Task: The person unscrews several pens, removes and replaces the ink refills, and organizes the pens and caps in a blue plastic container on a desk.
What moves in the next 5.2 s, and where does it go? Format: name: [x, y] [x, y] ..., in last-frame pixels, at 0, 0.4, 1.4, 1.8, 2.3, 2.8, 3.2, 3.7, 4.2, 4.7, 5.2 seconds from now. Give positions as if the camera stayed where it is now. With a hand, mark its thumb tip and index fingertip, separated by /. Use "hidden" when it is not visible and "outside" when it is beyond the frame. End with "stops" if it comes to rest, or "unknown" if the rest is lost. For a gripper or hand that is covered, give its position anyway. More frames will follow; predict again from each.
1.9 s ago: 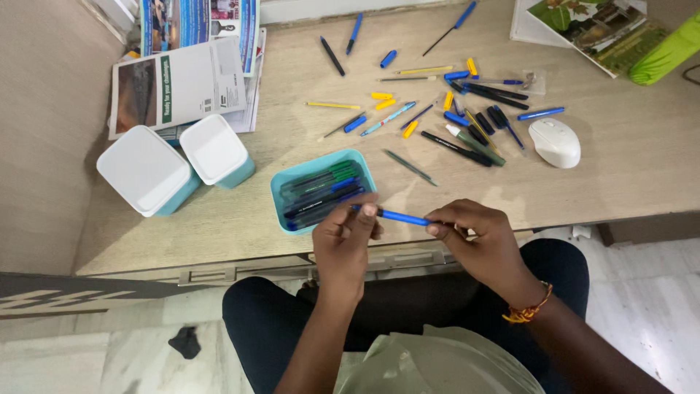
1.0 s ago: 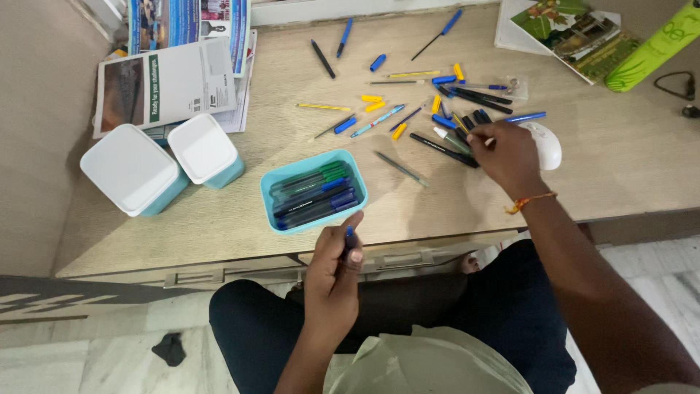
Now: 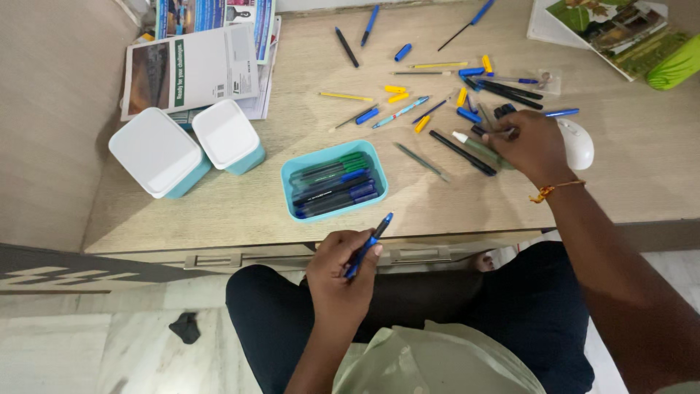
blue pen with dark grip: [369, 246] [373, 245] [380, 236] [379, 239] [381, 238] [391, 241] [388, 240] [366, 201] [330, 175] [335, 177] [349, 172]
blue pen cap: [468, 115] [466, 113] [431, 205] [434, 208] [412, 224] [422, 229] [420, 233] [394, 193] [353, 172] stops
left hand: [379, 247]/[372, 231] [381, 250]/[376, 233] [381, 245]/[375, 226] [378, 245]/[367, 227] [386, 243]/[374, 231] [384, 245]/[387, 234] [380, 244]/[383, 234] [360, 212]/[367, 195] [325, 182]/[334, 175] [322, 184]/[335, 179] [369, 130]/[371, 110]
right hand: [484, 140]/[498, 133] [472, 125]/[478, 118] [441, 203]/[433, 194] [442, 205]/[435, 197] [428, 227]/[417, 214] [450, 227]/[433, 216] [444, 231]/[434, 222] [427, 193]/[418, 184] [419, 196]/[418, 191] stops

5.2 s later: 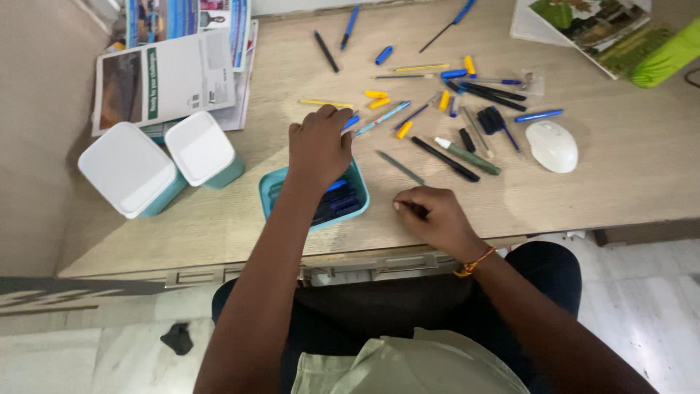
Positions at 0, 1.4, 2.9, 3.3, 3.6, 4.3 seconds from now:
blue pen cap: [351, 121] [395, 241] [397, 178] [389, 181] stops
blue pen refill with dark grip section: [504, 128] [504, 128] [504, 128] [504, 128] [501, 114] [452, 186]
left hand: [348, 138]/[349, 117] [394, 253]/[389, 234] [413, 200]/[410, 185] [411, 201]/[413, 194] [413, 204]/[414, 197] [427, 207]/[419, 187]
right hand: [397, 209]/[397, 203] [401, 212]/[402, 206] [425, 193]/[423, 184] [512, 122]/[515, 115] [511, 124]/[510, 126] [462, 192]/[459, 178]

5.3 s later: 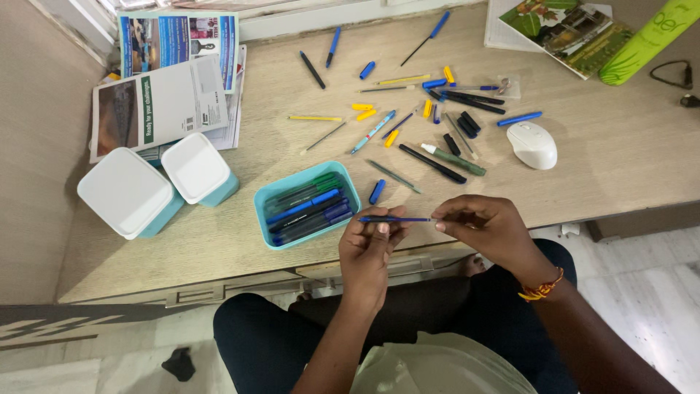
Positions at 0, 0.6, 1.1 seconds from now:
blue pen refill with dark grip section: [396, 220] [398, 226] [361, 222]
left hand: [385, 222]/[387, 211] [391, 233]/[389, 223] [362, 237]/[357, 226]
right hand: [441, 228]/[437, 216] [436, 228]/[432, 220] [418, 200]/[419, 190]

